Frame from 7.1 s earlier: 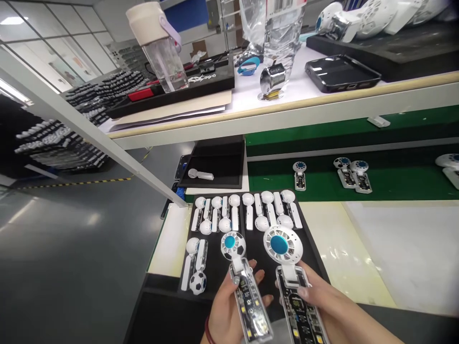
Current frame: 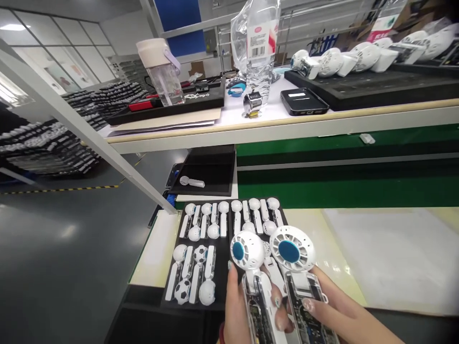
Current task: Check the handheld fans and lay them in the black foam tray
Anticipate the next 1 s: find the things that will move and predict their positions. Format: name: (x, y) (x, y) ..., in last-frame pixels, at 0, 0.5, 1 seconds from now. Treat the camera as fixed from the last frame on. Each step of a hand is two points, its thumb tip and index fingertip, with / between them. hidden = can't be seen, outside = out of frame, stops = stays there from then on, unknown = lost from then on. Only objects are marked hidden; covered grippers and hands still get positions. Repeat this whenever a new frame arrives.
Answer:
white handheld fan with blue hub: (255, 289) (246, 279) (237, 275)
white handheld fan with blue hub: (303, 289) (293, 279) (286, 268)
left hand: (236, 264)/(276, 302) (224, 248)/(267, 271) (227, 267)/(246, 264)
right hand: (304, 287)/(292, 257) (304, 240)/(274, 238) (288, 239)/(277, 236)

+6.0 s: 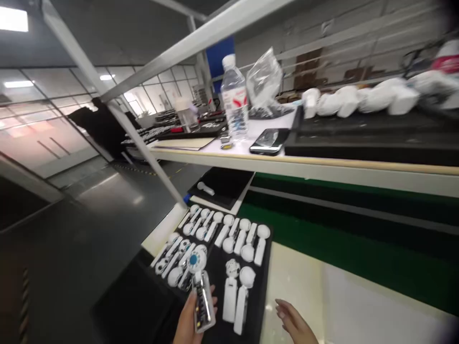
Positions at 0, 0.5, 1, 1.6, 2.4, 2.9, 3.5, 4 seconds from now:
white handheld fan with blue hub: (189, 274) (189, 274) (189, 274) (189, 274) (189, 274) (189, 274) (197, 262) (196, 260)
white handheld fan with blue hub: (202, 288) (176, 270) (175, 256) (173, 257) (207, 269) stops
soccer-ball pattern handheld fan: (231, 289) (224, 284) (198, 257) (203, 274) (240, 311) (215, 282) stops
left hand: (198, 287)/(203, 281) (174, 253)/(190, 266) (179, 241)/(183, 260) (179, 257)/(188, 263) (209, 277)/(209, 261) (201, 289)/(207, 269) (193, 269)/(194, 258) (195, 262)/(194, 253)
right hand: (265, 304)/(264, 299) (227, 271)/(231, 257) (214, 242)/(221, 236) (220, 253)/(225, 252) (242, 288)/(243, 288) (217, 279)/(211, 274) (232, 283)/(232, 272) (240, 290)/(246, 289)

